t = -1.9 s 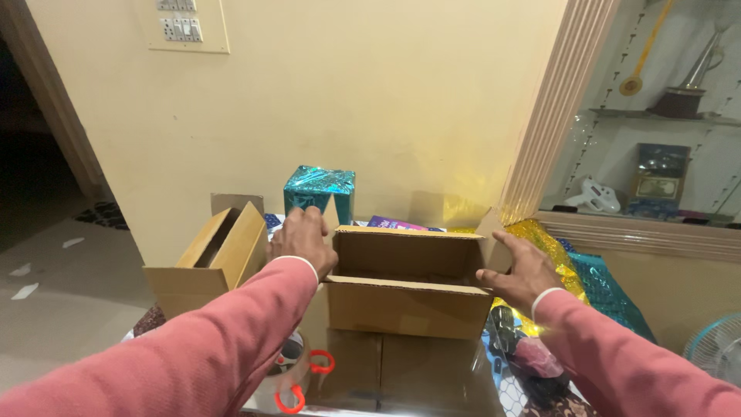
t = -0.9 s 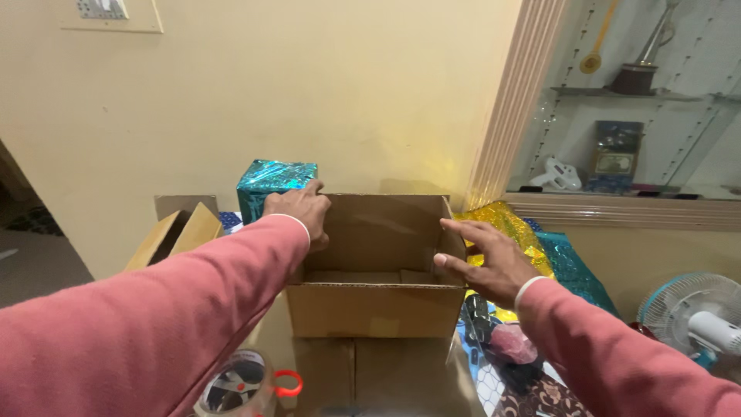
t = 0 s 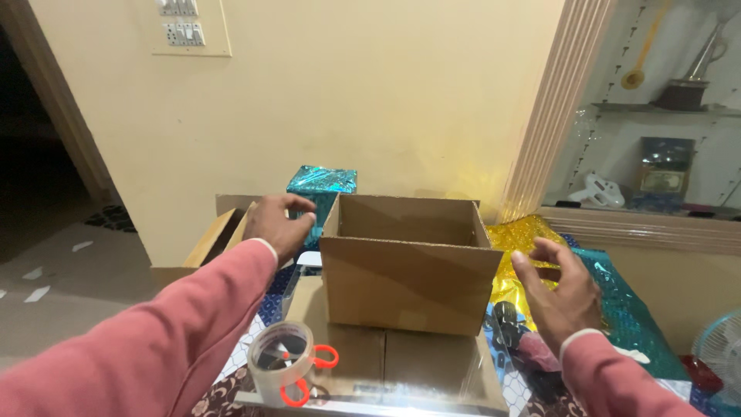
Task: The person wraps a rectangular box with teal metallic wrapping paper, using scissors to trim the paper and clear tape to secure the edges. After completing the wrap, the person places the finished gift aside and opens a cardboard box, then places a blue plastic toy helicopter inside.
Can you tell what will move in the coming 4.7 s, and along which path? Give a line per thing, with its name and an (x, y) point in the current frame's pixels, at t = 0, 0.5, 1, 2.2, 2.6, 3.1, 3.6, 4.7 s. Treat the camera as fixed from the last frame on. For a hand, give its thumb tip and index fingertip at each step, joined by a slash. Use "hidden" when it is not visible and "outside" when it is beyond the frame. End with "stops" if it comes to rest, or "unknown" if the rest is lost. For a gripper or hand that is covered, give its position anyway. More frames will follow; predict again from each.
orange-handled scissors: (301, 368) (301, 368) (303, 367) (245, 341) (219, 333) (213, 375) (177, 409) (177, 409)
narrow clear tape roll: (280, 347) (280, 347) (282, 320) (268, 313) (253, 301) (268, 308) (232, 329) (189, 372)
wide clear tape roll: (281, 373) (284, 364) (270, 359) (233, 345) (213, 329) (210, 366) (191, 388) (191, 388)
left hand: (309, 219)/(310, 210) (290, 390)/(262, 294) (289, 360)/(287, 276) (233, 334)/(221, 338) (206, 335)/(197, 328) (207, 355)/(198, 346) (205, 323)/(203, 348) (183, 348)/(162, 347)
right hand: (517, 259)/(537, 244) (473, 309)/(495, 276) (311, 364)/(311, 312) (291, 338)/(292, 323) (273, 324)/(279, 311) (284, 333)/(288, 321) (251, 356)/(248, 343) (372, 324)/(358, 313)

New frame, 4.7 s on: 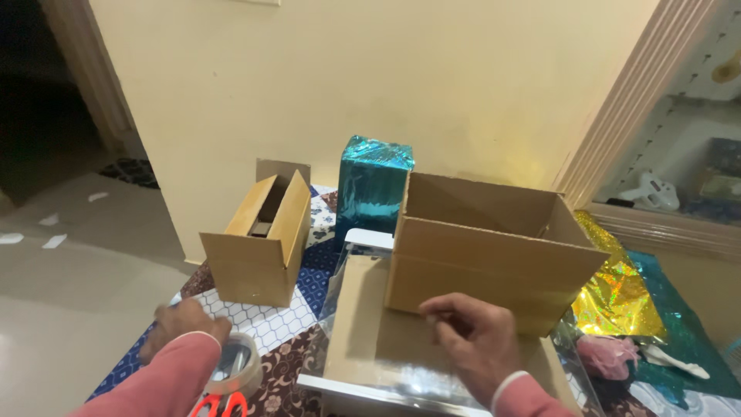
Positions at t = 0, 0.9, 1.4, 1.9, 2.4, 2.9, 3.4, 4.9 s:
large brown cardboard box: (486, 255) (466, 259) (448, 274) (450, 275) (450, 261) (482, 261) (447, 276) (454, 260)
left hand: (220, 323)/(199, 320) (402, 225)/(373, 206) (383, 274)/(369, 237) (423, 224)/(416, 211) (521, 246)/(524, 225) (501, 253)/(508, 247) (601, 247)/(609, 240) (591, 332)/(568, 330)
right hand: (440, 325)/(425, 311) (611, 258)/(603, 258) (532, 274)/(530, 276) (674, 339)/(660, 338) (671, 368)/(660, 364) (550, 315)/(532, 341) (543, 329)/(535, 348) (619, 338)/(617, 336)

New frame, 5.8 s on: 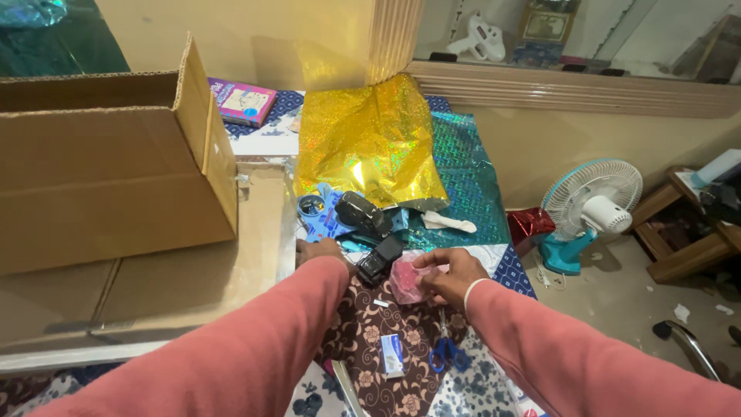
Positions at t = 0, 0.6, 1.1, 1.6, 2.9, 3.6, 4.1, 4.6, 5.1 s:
large brown cardboard box: (110, 168) (110, 168) (110, 168) (42, 197) (171, 176) (187, 194) (182, 219) (204, 223) (158, 131)
pink plastic bag: (408, 280) (407, 279) (419, 296) stops
blue toy helicopter: (324, 214) (303, 199) (353, 179) (310, 45) (188, 237) (138, 237) (136, 237) (135, 205) (127, 143)
left hand: (334, 248)/(320, 239) (337, 222)/(341, 213) (299, 204)/(322, 193) (89, 106)/(70, 80) outside outside outside outside outside
right hand: (422, 279)/(417, 268) (414, 270)/(406, 260) (405, 173)/(385, 199) (341, 45)/(334, 56) (152, 189)/(157, 197) (81, 216)/(142, 184) (84, 222)/(150, 180) (111, 169)/(152, 204) (97, 115)/(127, 112)

